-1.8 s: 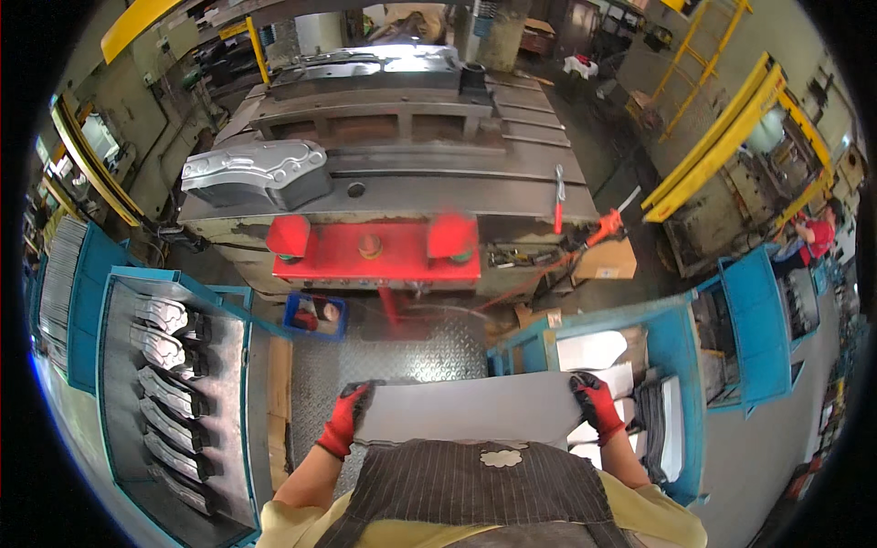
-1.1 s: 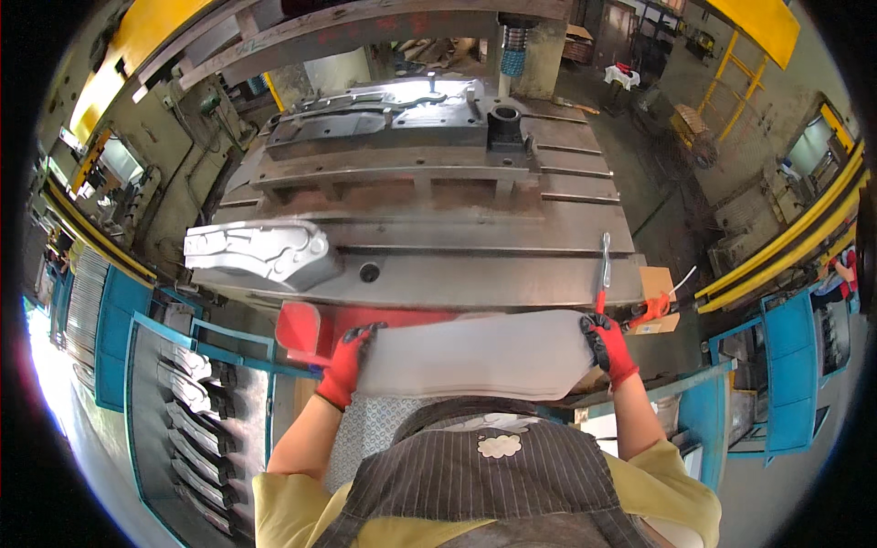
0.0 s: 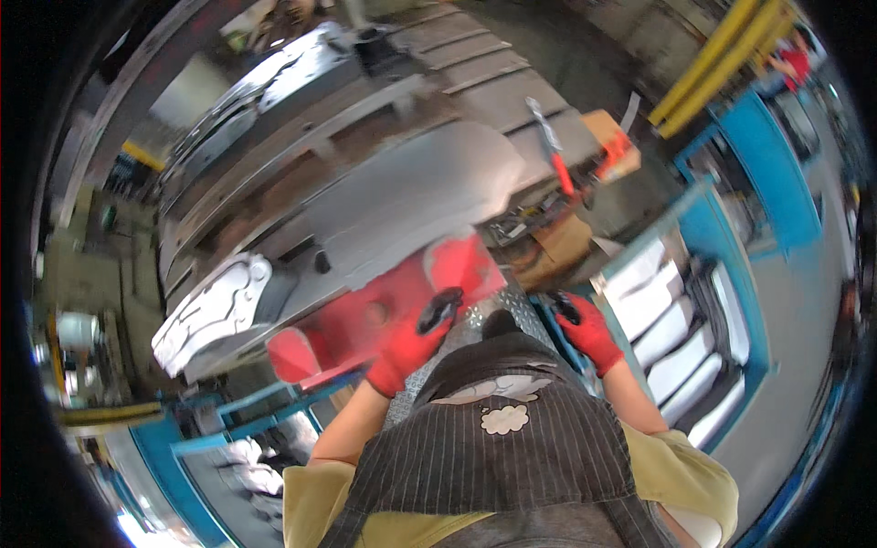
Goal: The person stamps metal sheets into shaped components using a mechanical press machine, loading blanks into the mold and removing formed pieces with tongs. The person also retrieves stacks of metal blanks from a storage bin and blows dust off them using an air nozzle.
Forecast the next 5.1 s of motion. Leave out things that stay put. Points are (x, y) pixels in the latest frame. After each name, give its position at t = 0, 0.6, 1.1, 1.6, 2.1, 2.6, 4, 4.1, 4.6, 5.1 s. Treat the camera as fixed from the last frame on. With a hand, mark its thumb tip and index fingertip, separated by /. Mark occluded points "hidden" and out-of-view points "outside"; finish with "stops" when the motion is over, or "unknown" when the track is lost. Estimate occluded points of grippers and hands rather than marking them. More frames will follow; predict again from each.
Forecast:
stack of flat metal blanks: (681, 363) (681, 363) (681, 363) (681, 363) (681, 363) (681, 363) (675, 361) (679, 361) (681, 353) (684, 345)
left hand: (446, 322)/(448, 298) (573, 366)/(581, 351) (678, 387)/(683, 377) (683, 372)/(681, 370) (679, 346)/(676, 349) (704, 344)/(700, 326) (701, 332)/(699, 304) (706, 324)/(698, 306) (701, 311)/(698, 316) (701, 308)/(697, 313)
right hand: (559, 316)/(564, 294) (612, 400)/(620, 380) (671, 418)/(672, 411) (662, 412)/(660, 409) (659, 392)/(654, 387) (654, 389)/(646, 385) (651, 382)/(652, 398) (655, 384)/(656, 399) (702, 336)/(704, 344) (701, 336)/(697, 344)

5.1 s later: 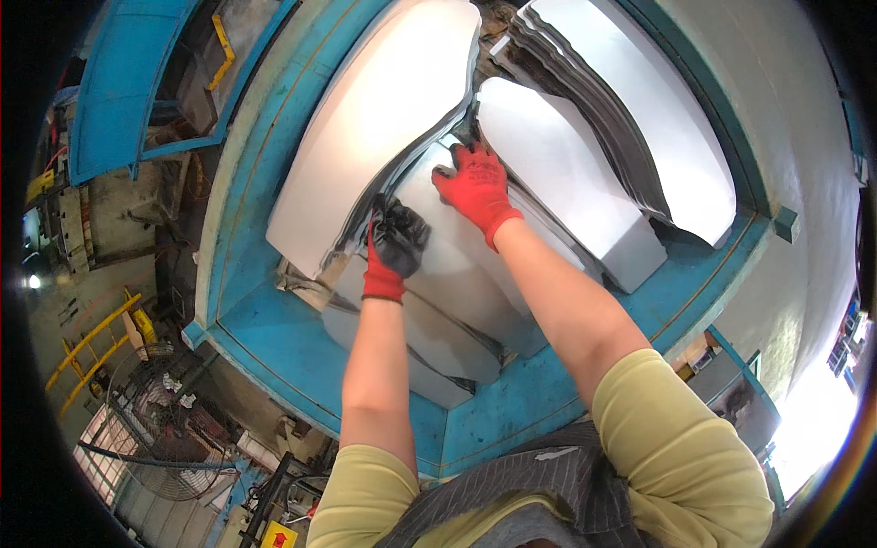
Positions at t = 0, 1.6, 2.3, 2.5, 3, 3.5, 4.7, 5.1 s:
stack of flat metal blanks: (473, 253) (467, 276) (483, 282) (484, 282) (485, 280) (497, 271) (548, 456) (584, 440)
left hand: (378, 204)/(393, 216) (368, 246)/(388, 228) (372, 237)/(396, 223) (371, 236)/(393, 223) (369, 232)/(395, 226) (373, 247)/(395, 231) (517, 516)/(510, 493) (556, 500)/(555, 476)
right hand: (438, 174)/(458, 157) (548, 280)/(552, 263) (586, 314)/(565, 303) (594, 312)/(572, 297) (582, 315)/(561, 307) (607, 302)/(588, 288) (594, 409)/(579, 390) (618, 387)/(605, 369)

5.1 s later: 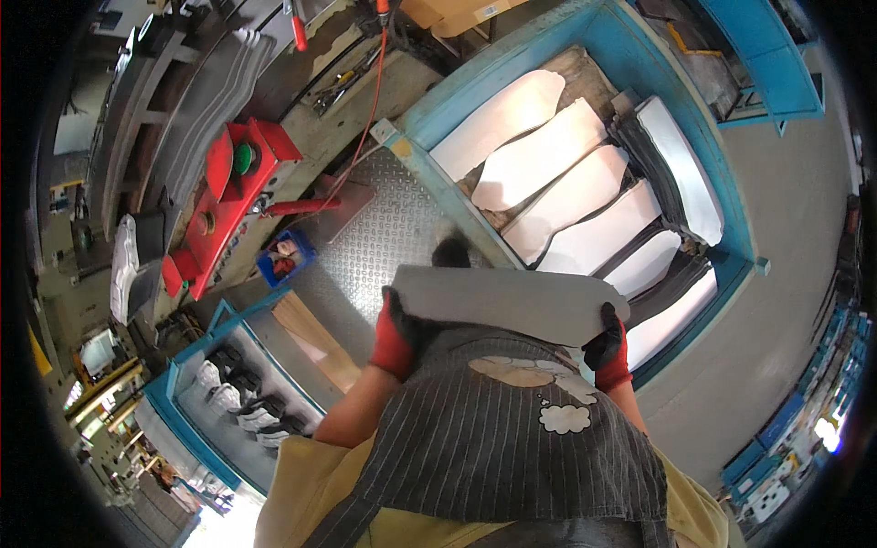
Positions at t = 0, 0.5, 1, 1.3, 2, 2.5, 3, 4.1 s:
stack of flat metal blanks: (507, 301) (509, 299) (512, 299) (514, 297) (509, 294) (504, 287) (360, 268) (189, 113)
left hand: (386, 291)/(420, 282) (395, 259)/(400, 260) (427, 265)/(420, 274) (413, 275)/(418, 283) (411, 270)/(415, 273) (395, 278)/(394, 271) (275, 301)/(264, 282) (178, 138)/(155, 133)
right hand: (608, 309)/(599, 299) (612, 307)/(599, 301) (625, 284)/(613, 277) (626, 270)/(610, 268) (608, 274)/(609, 272) (610, 262)/(614, 255) (470, 190)/(475, 183) (260, 29)/outside

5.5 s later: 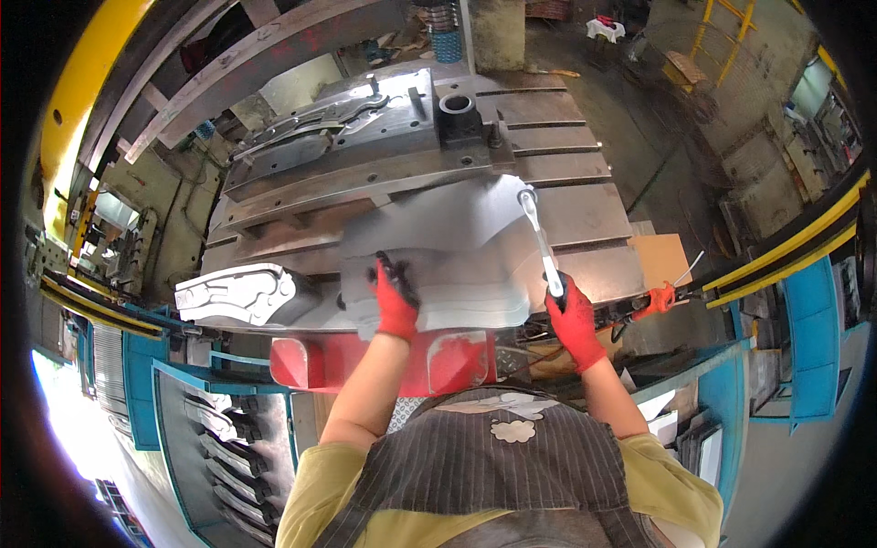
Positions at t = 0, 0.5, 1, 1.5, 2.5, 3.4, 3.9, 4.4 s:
single sheet metal workpiece: (436, 223) (393, 221) (298, 125) (319, 116) (291, 130) stops
red-handled metal tongs: (544, 249) (564, 284) (526, 306) (457, 339) hidden hidden hidden (528, 257)
left hand: (372, 264)/(372, 253) (378, 249)/(390, 248) (288, 133)/(298, 129) (315, 130)/(324, 134) (237, 349)/(234, 346) (310, 380)/(309, 368) (311, 372)/(308, 359) (239, 343)/(231, 331)
right hand: (548, 296)/(557, 275) (575, 307)/(554, 295) (531, 344)/(512, 337) (453, 374)/(442, 360) (532, 390)/(537, 384) (494, 378)/(496, 380) (502, 370)/(497, 373) (523, 301)/(525, 291)

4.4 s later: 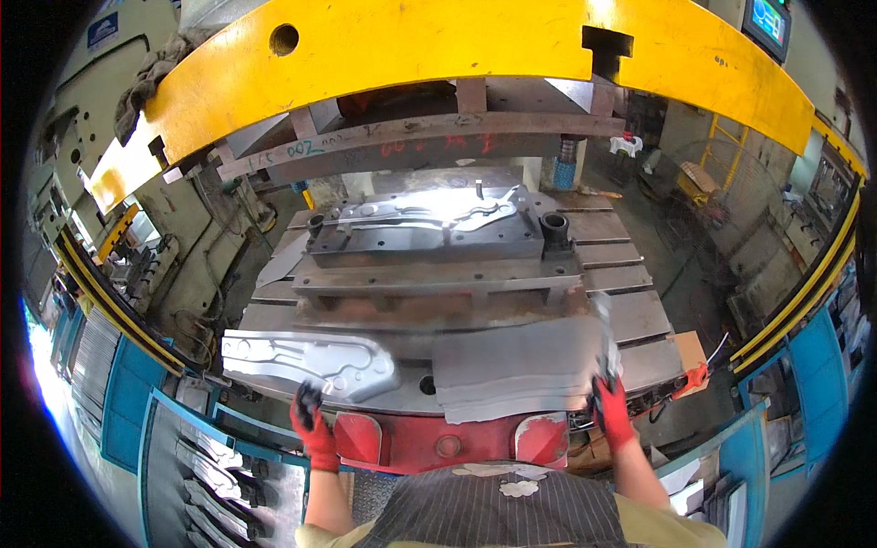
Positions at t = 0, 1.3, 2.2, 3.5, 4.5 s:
single sheet metal workpiece: (432, 208) (393, 212) (312, 360) stops
red-handled metal tongs: (606, 349) (531, 284) (426, 401) (663, 342) (656, 363)
left hand: (313, 406)/(303, 392) (380, 230)/(385, 239) (322, 346)/(303, 324) (481, 414)/(487, 390) (438, 338)/(432, 334)
right hand: (601, 385)/(600, 378) (538, 332)/(540, 308) (454, 429)/(448, 414) (653, 361)/(651, 357) (602, 327)/(611, 323)

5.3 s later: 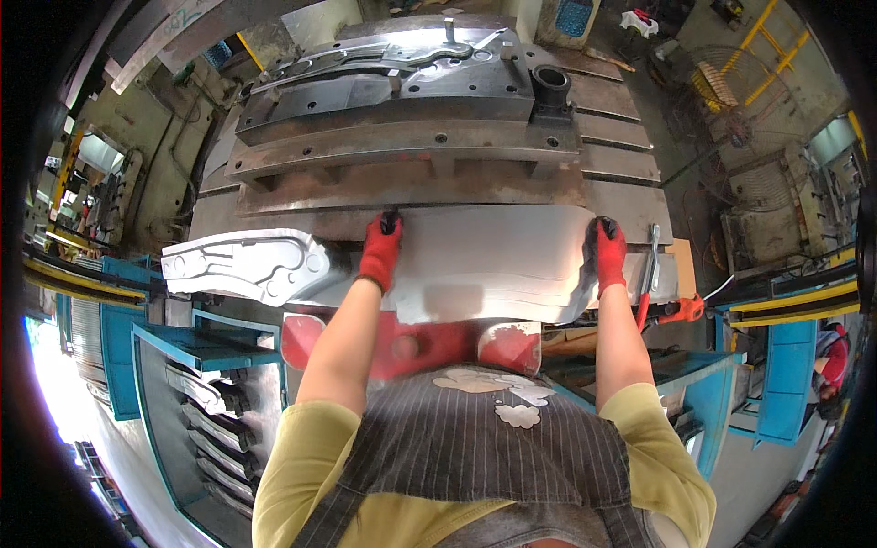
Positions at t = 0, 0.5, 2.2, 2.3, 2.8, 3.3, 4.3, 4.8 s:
orange air blow gun: (688, 310) (688, 310) (662, 335) (619, 352) (566, 376) (572, 369) (553, 364) (537, 364)
left hand: (399, 220)/(396, 217) (394, 233)/(384, 223) (463, 260)/(455, 224) (463, 260)/(458, 223) (480, 261)/(474, 225) stops
right hand: (598, 223)/(605, 220) (596, 238)/(605, 232) (651, 337)/(667, 325) (600, 358)/(621, 338) (552, 387)/(565, 381) (558, 384)/(572, 379) (540, 378)/(555, 372) (529, 383)/(544, 369)

